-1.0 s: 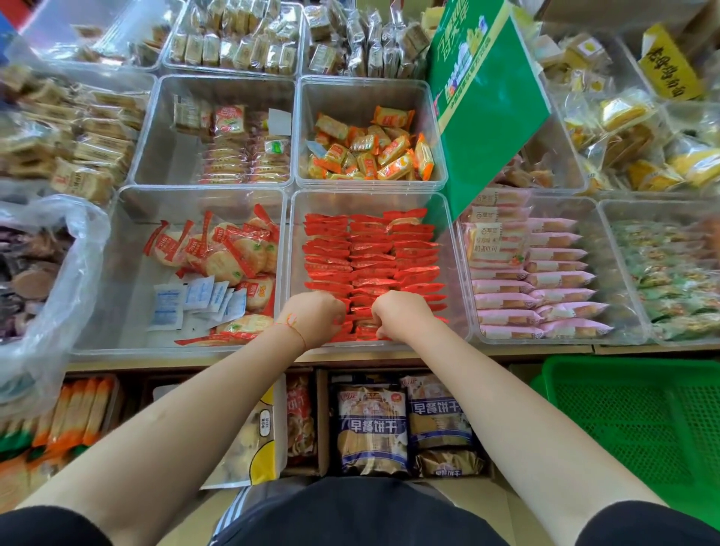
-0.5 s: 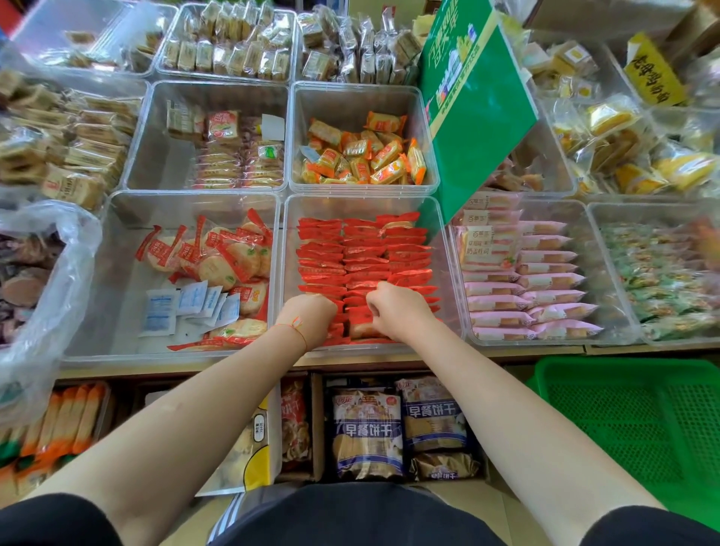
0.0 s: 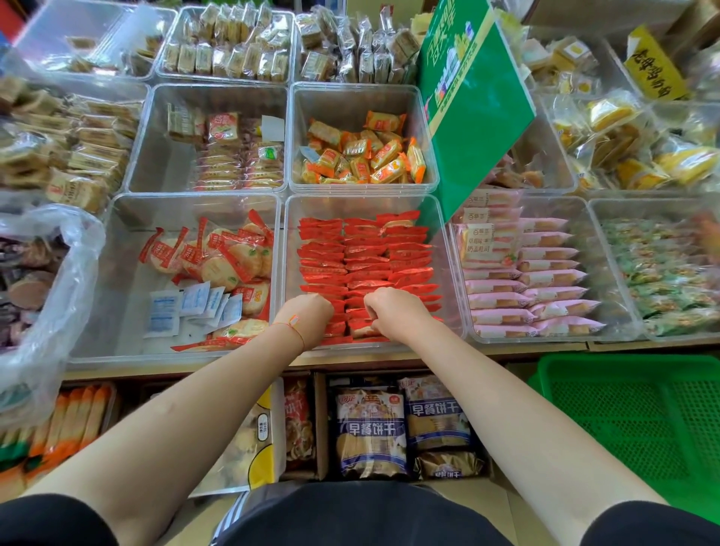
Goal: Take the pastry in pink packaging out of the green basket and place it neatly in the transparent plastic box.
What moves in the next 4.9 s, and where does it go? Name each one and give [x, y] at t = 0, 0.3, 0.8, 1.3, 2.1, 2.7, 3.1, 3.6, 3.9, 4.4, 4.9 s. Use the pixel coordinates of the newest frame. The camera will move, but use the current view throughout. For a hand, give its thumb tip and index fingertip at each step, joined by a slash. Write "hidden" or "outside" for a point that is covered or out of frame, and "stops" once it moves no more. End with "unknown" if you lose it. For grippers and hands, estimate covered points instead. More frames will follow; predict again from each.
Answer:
left hand: [315, 317]/[318, 325] [317, 324]/[319, 324] [323, 314]/[324, 319] [325, 318]/[324, 314] [294, 267]/[302, 236] [305, 272]/[303, 273] [309, 278]/[303, 285] [310, 271]/[302, 280] [308, 268]/[301, 274] [305, 270]/[300, 269] [374, 265]/[367, 233]
right hand: [380, 316]/[376, 316] [387, 314]/[376, 318] [381, 314]/[374, 320] [366, 302]/[367, 300] [342, 267]/[335, 269] [318, 262]/[327, 263] [335, 260]/[328, 263] [328, 241]/[326, 243] [328, 239]/[326, 240] [326, 265]/[322, 258] [382, 255]/[391, 229]

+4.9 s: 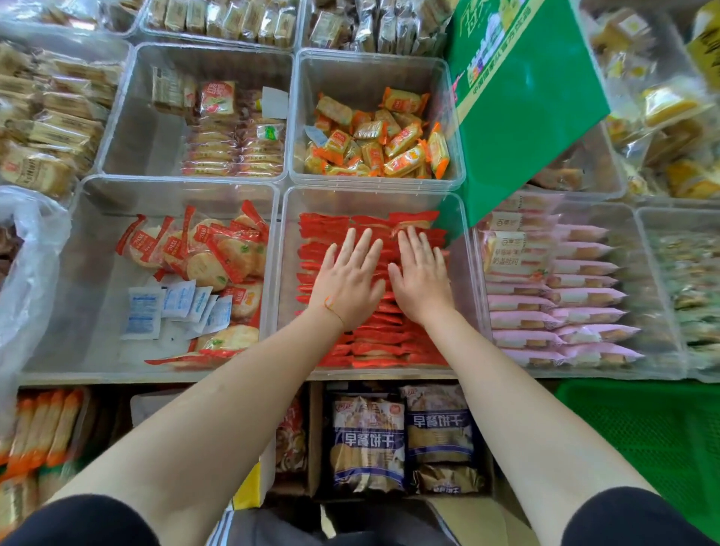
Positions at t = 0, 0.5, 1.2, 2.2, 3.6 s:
red-wrapped pastry packet: [414, 220] [414, 220] [423, 222] [428, 226] [428, 226]
left hand: [383, 275]/[377, 237] [382, 283]/[370, 247] [382, 283]/[369, 247] [391, 342]/[376, 366] [404, 332]/[402, 321]
right hand: [392, 262]/[405, 231] [392, 233]/[398, 211] [402, 228]/[408, 227] [447, 339]/[442, 344] [426, 309]/[418, 281]

